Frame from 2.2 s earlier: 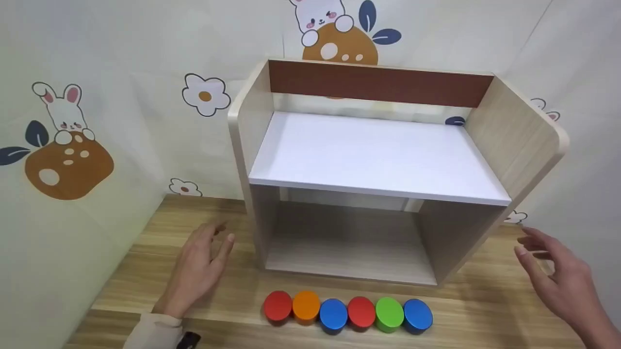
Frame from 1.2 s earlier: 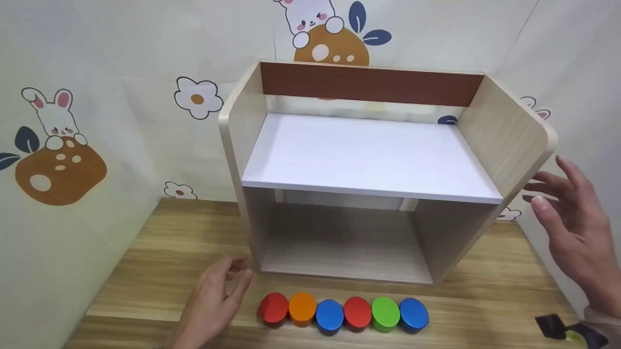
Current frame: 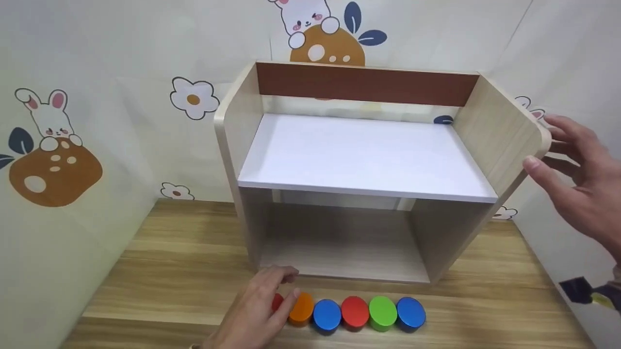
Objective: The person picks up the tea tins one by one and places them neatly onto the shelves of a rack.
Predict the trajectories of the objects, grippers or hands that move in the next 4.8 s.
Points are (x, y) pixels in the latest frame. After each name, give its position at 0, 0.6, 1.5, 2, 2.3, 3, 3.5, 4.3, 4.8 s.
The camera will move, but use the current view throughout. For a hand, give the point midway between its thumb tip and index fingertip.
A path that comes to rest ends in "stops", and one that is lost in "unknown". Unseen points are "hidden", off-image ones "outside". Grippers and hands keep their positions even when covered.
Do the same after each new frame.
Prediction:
left hand: (297, 286) (310, 297) (305, 302) (304, 302) (285, 292) (267, 294) (277, 306) stops
right hand: (529, 141) (524, 141) (525, 143) (523, 143) (523, 149) stops

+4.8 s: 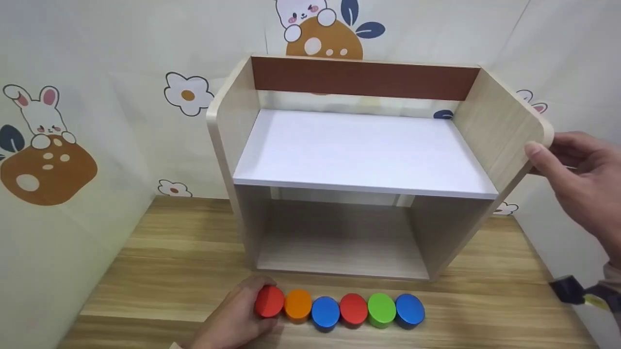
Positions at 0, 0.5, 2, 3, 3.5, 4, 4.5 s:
red round tea tin: (269, 302) (277, 291) (312, 209) (396, 164) (435, 158) (451, 158) (455, 156)
left hand: (274, 308) (278, 297) (317, 219) (399, 173) (434, 165) (448, 166) (451, 164)

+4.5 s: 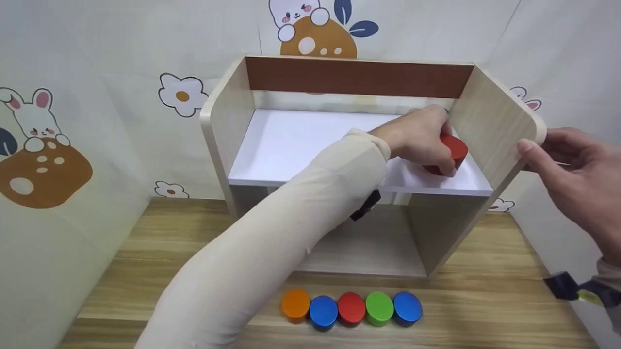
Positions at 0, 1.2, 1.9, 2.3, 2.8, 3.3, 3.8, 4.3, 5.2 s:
left hand: (446, 162) (443, 166) (440, 158) (421, 157) (398, 158) (380, 177) (361, 219) (328, 238) (311, 274)

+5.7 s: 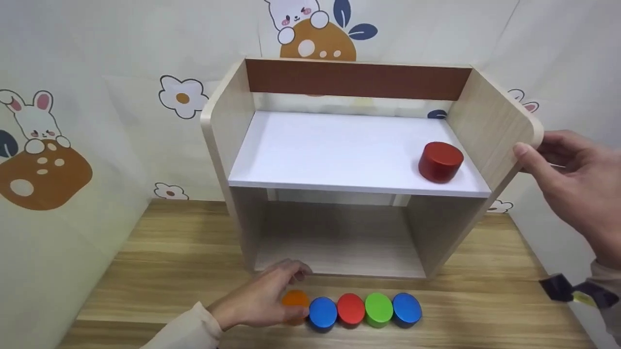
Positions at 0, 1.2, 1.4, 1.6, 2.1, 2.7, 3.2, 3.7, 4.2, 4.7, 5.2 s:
orange round tea tin: (295, 303) (295, 303) (295, 303) (295, 303) (295, 308) (295, 308) (295, 308) (294, 302) (297, 292) (307, 274) (317, 249)
left hand: (309, 297) (314, 323) (306, 316) (300, 313) (298, 314) (298, 317) (298, 316) (297, 310) (300, 301) (310, 282) (319, 255)

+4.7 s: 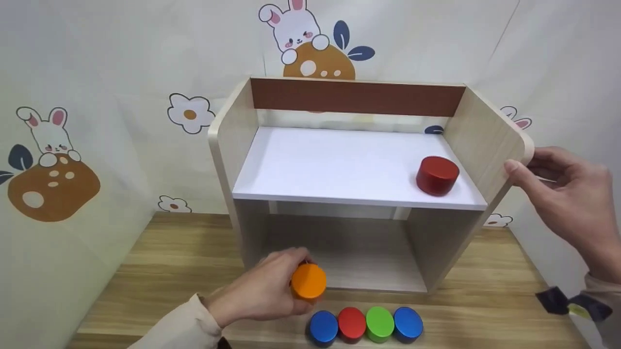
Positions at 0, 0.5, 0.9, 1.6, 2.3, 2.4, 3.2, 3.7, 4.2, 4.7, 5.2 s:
orange round tea tin: (309, 282) (319, 257) (327, 228) (350, 182) (376, 166) (379, 166) (391, 170) (389, 171) stops
left hand: (311, 293) (320, 266) (330, 238) (353, 192) (375, 175) (377, 174) (388, 176) (386, 178) (385, 176) (362, 170) (338, 185)

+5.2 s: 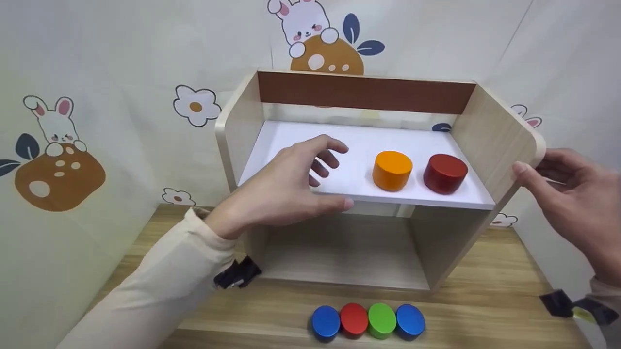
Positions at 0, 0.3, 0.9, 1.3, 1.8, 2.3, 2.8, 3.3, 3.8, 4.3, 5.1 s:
blue round tea tin: (326, 322) (326, 322) (326, 322) (326, 322) (326, 322) (326, 322) (325, 322) (322, 313) (328, 290) (332, 254) (334, 175)
left hand: (345, 181) (336, 212) (322, 252) (327, 280) (331, 313) (328, 325) (327, 333) (325, 324) (329, 298) (335, 262) (336, 181)

